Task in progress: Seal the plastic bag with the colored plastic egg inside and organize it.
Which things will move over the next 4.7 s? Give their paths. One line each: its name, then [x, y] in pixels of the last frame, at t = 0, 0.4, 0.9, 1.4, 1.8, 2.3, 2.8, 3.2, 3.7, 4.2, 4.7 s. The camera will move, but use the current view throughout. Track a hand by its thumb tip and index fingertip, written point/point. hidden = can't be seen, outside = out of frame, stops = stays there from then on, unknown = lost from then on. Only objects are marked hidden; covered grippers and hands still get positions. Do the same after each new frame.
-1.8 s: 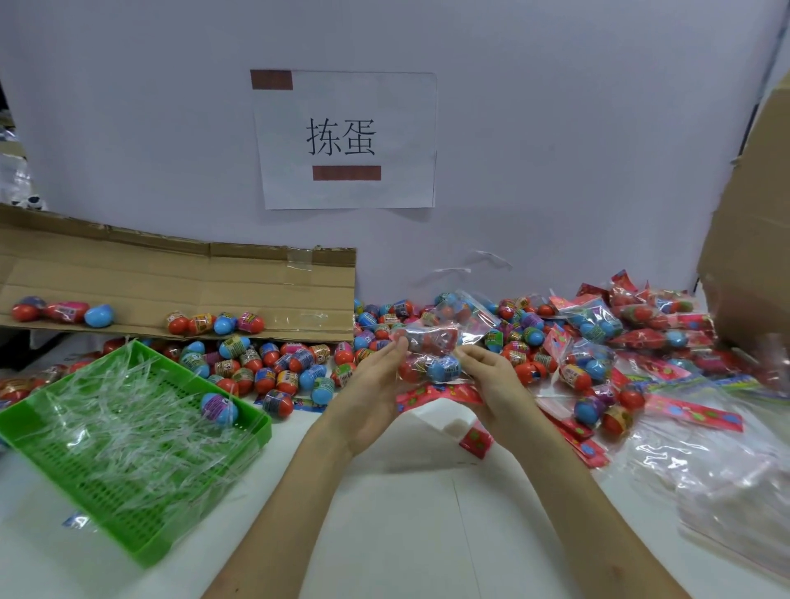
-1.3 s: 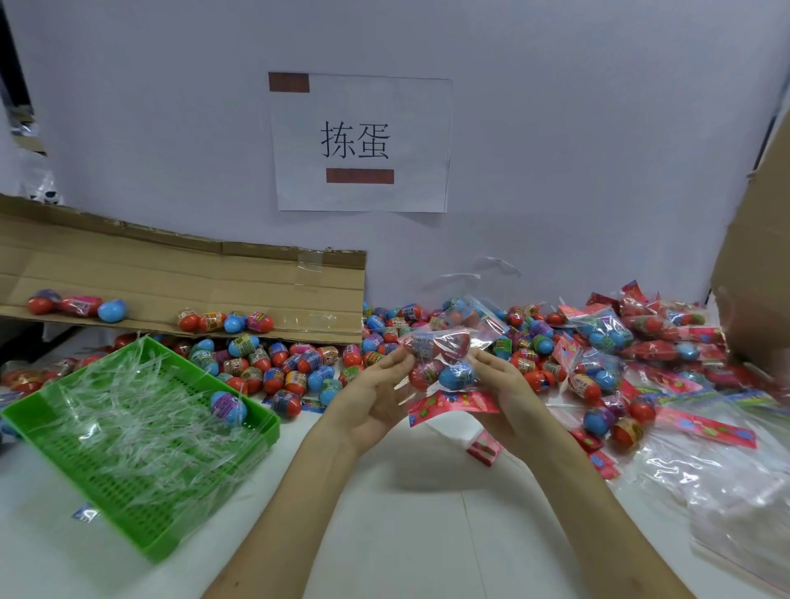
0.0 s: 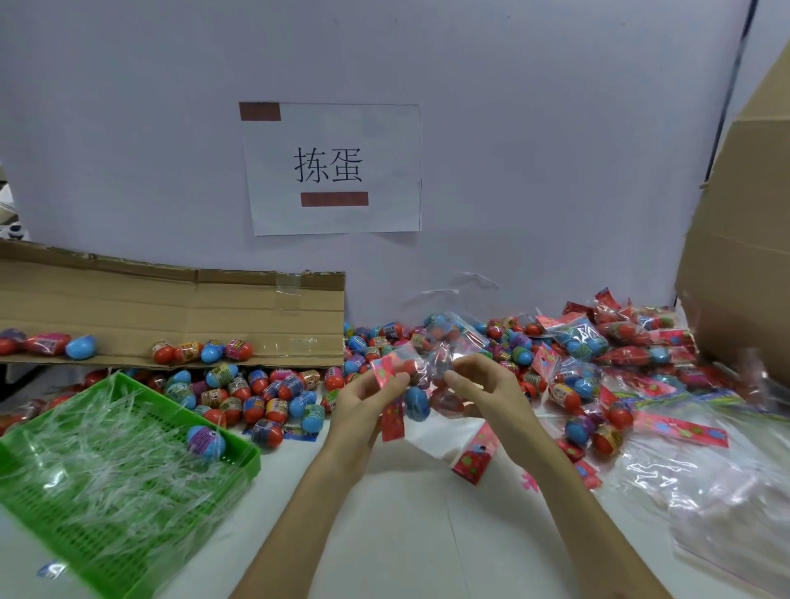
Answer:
clear bag of red and blue eggs with red header: [422, 392] [422, 400] [417, 411] [406, 414] [412, 419] [406, 432] [416, 431] [416, 427] [409, 409] [408, 383] [411, 388]
left hand: [408, 374]/[406, 367] [396, 368]/[407, 371] [408, 371]/[404, 368] [394, 383]/[400, 382] [397, 384]/[400, 383] [410, 389]/[411, 392] [412, 383]/[416, 383] [410, 379]/[415, 379] [392, 371]/[389, 364] [373, 365]/[358, 357] [379, 370]/[367, 356]
right hand: [441, 374]/[445, 370] [441, 374]/[435, 367] [438, 376]/[429, 376] [420, 395]/[422, 385] [427, 386]/[426, 381] [425, 395]/[421, 391] [419, 389]/[414, 387] [418, 388]/[415, 386] [417, 375]/[430, 360] [430, 378]/[435, 377] [443, 365]/[443, 369]

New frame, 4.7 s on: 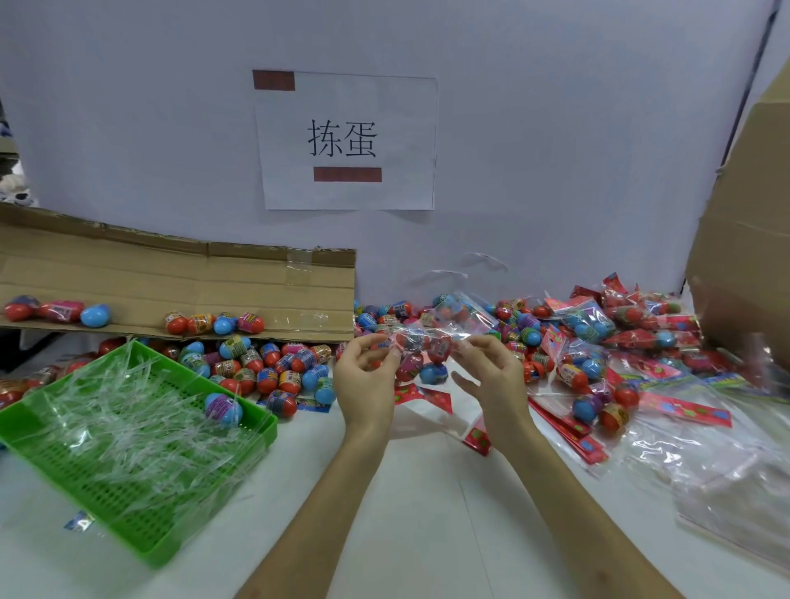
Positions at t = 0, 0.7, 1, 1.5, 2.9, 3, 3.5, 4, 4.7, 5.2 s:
clear bag of red and blue eggs with red header: [423, 363] [422, 366] [415, 367] [417, 368] [433, 365] [435, 367] [436, 374] [424, 372] [432, 360] [428, 364]
left hand: [392, 345]/[380, 331] [392, 350]/[392, 350] [387, 349]/[385, 350] [387, 349]/[389, 349] [402, 349]/[396, 330] [405, 348]/[398, 328] [404, 351]/[403, 332] [394, 347]/[385, 330] [404, 351]/[398, 337] [399, 350]/[396, 338]
right hand: [456, 341]/[455, 345] [455, 350]/[453, 364] [446, 361]/[443, 368] [440, 372]/[420, 367] [453, 371]/[447, 355] [457, 370]/[455, 357] [429, 367]/[443, 344] [437, 367]/[430, 348] [457, 352]/[446, 343] [451, 349]/[439, 336]

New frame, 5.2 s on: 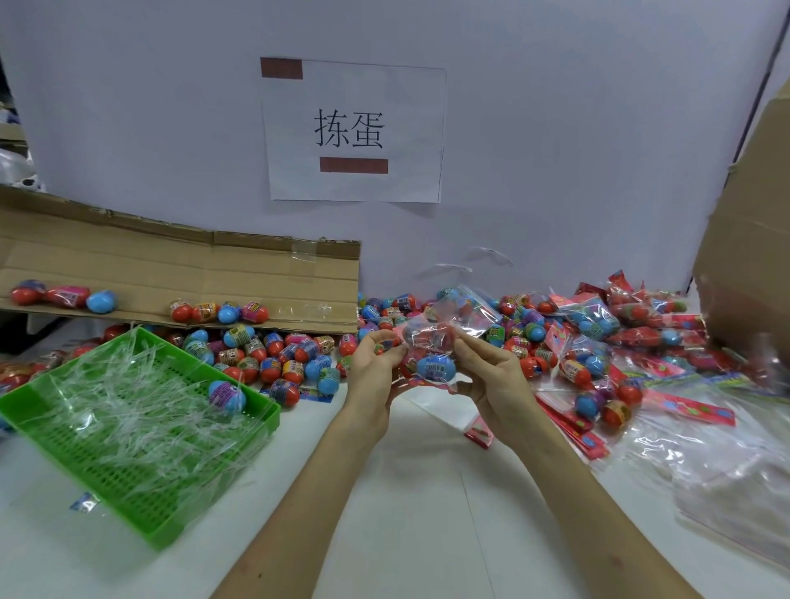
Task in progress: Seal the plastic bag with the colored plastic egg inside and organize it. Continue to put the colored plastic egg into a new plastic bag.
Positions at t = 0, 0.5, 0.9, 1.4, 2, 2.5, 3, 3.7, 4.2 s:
clear bag of red and blue eggs with red header: [431, 357] [432, 352] [432, 357] [486, 320] hidden hidden hidden hidden hidden
empty clear bag with red header: [452, 310] [452, 310] [452, 310] [452, 310] [452, 310] [452, 310] [452, 310] [455, 341] [470, 345]
left hand: [402, 342]/[399, 330] [409, 350]/[402, 336] [406, 354]/[403, 341] [373, 330]/[378, 332] [390, 338]/[399, 341] [417, 369]/[421, 349] [417, 377]/[413, 343] [431, 386]/[432, 370] [395, 315]/[430, 338]
right hand: [455, 342]/[442, 329] [453, 340]/[446, 330] [457, 345]/[446, 337] [501, 305]/[496, 308] [530, 338]/[520, 330] [507, 383]/[490, 368] [506, 374]/[489, 353] [442, 329]/[436, 332] [486, 332]/[480, 337]

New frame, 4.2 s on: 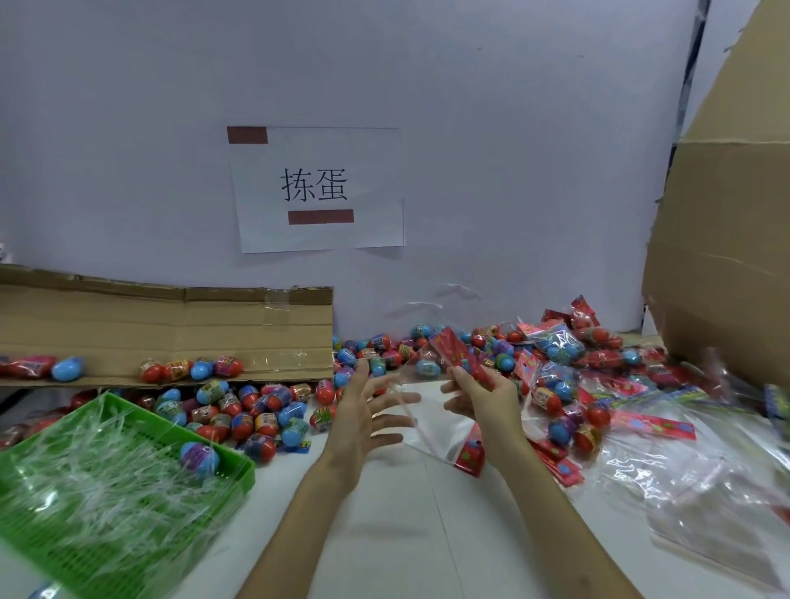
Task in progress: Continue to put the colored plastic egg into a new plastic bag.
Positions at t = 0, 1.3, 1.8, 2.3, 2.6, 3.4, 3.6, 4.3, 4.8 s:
empty clear bag with red header: [434, 385] [392, 393] [367, 389] [363, 371] [360, 375] [370, 375] [370, 374] [360, 382] [360, 384]
clear bag of blue and green eggs with red header: [558, 343] [558, 343] [558, 343] [558, 343] [560, 344] [534, 405] [572, 304] hidden hidden
clear bag of multicolored eggs with red header: [549, 387] [549, 387] [549, 387] [549, 387] [549, 387] [549, 387] [549, 387] [542, 385] [524, 389]
left hand: [366, 360]/[403, 378] [375, 371]/[399, 388] [423, 396]/[432, 411] [384, 384]/[391, 385] [378, 384]/[381, 380] [383, 385]/[388, 381] stops
right hand: [457, 368]/[451, 373] [405, 400]/[394, 387] [420, 382]/[425, 378] [411, 384]/[414, 381] [557, 349]/[563, 331] [550, 380]/[551, 371] [593, 329]/[598, 318] [535, 395]/[546, 367] [514, 401]/[524, 378]

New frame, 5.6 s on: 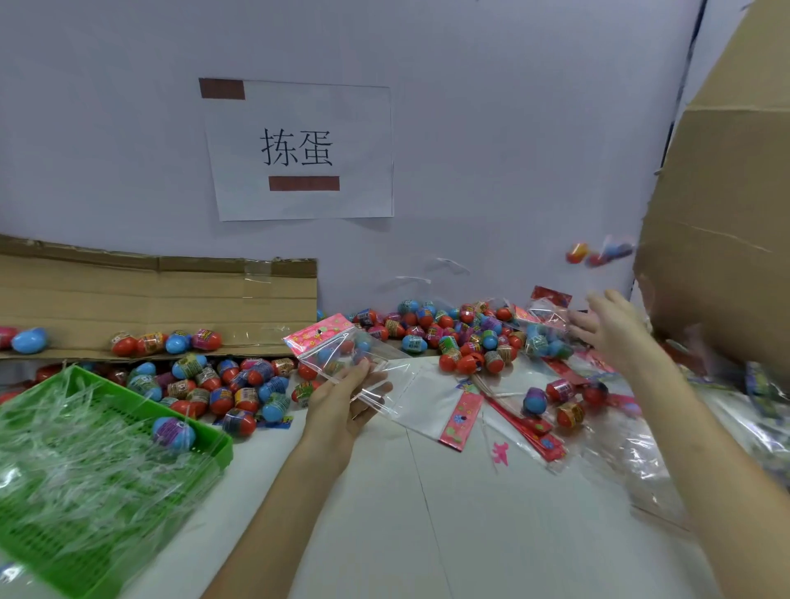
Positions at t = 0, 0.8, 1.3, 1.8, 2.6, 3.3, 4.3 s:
empty clear bag with red header: [348, 359] [351, 361] [352, 361] [350, 359] [351, 349] [347, 361] [322, 365]
clear bag of blue, green and purple eggs with red header: [546, 340] [545, 341] [544, 337] [509, 357] [438, 348] [401, 358] [440, 406]
left hand: [368, 363]/[374, 362] [370, 364]/[375, 363] [370, 363]/[375, 362] [370, 364]/[375, 362] [375, 351]/[385, 353] [400, 372]/[378, 345] [318, 359]/[342, 350]
right hand: [586, 293]/[594, 292] [531, 361]/[543, 329] [533, 355]/[552, 345] [527, 349]/[519, 354] [460, 355]/[454, 351] [440, 371]/[438, 370] [466, 387]/[459, 385]

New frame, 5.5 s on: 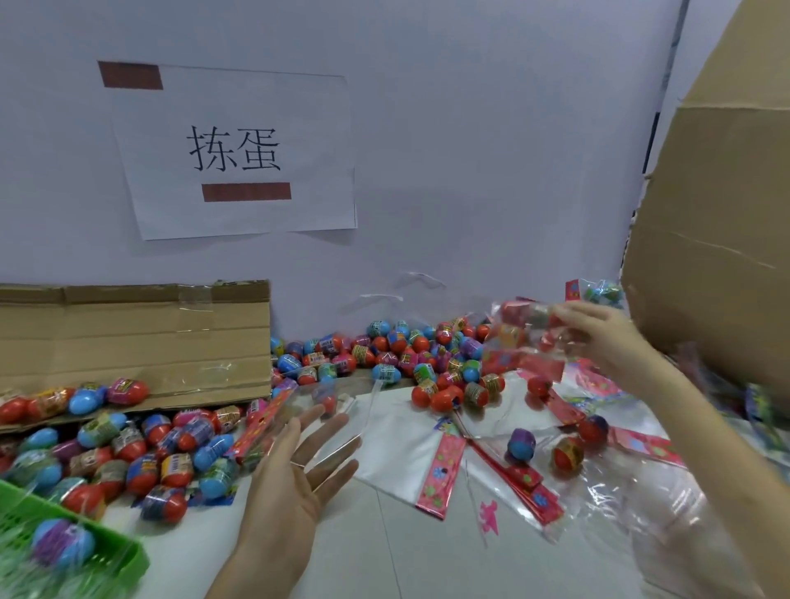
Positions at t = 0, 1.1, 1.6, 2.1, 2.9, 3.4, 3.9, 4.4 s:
empty clear bag with red header: [302, 427] [287, 427] [282, 424] [276, 426] [271, 420] [278, 422] [283, 425] [289, 424]
red egg with gold wrapper: hidden hidden hidden hidden [350, 383] [344, 398] [343, 401] [325, 429]
red plastic egg: [444, 400] [444, 400] [444, 400] [428, 407] [392, 420] [385, 435] [379, 439] [364, 455]
left hand: [293, 417]/[323, 407] [306, 406]/[321, 405] [293, 403]/[308, 398] [291, 405]/[307, 403] [269, 403]/[287, 398] [269, 402]/[294, 392] [273, 401]/[299, 392] [312, 409]/[323, 402]
right hand: [551, 309]/[543, 311] [381, 408]/[362, 403] [448, 408]/[457, 373] [412, 392]/[431, 363] [362, 378]/[358, 364] [352, 394]/[353, 377] [348, 401]/[358, 389] [333, 415]/[323, 414]

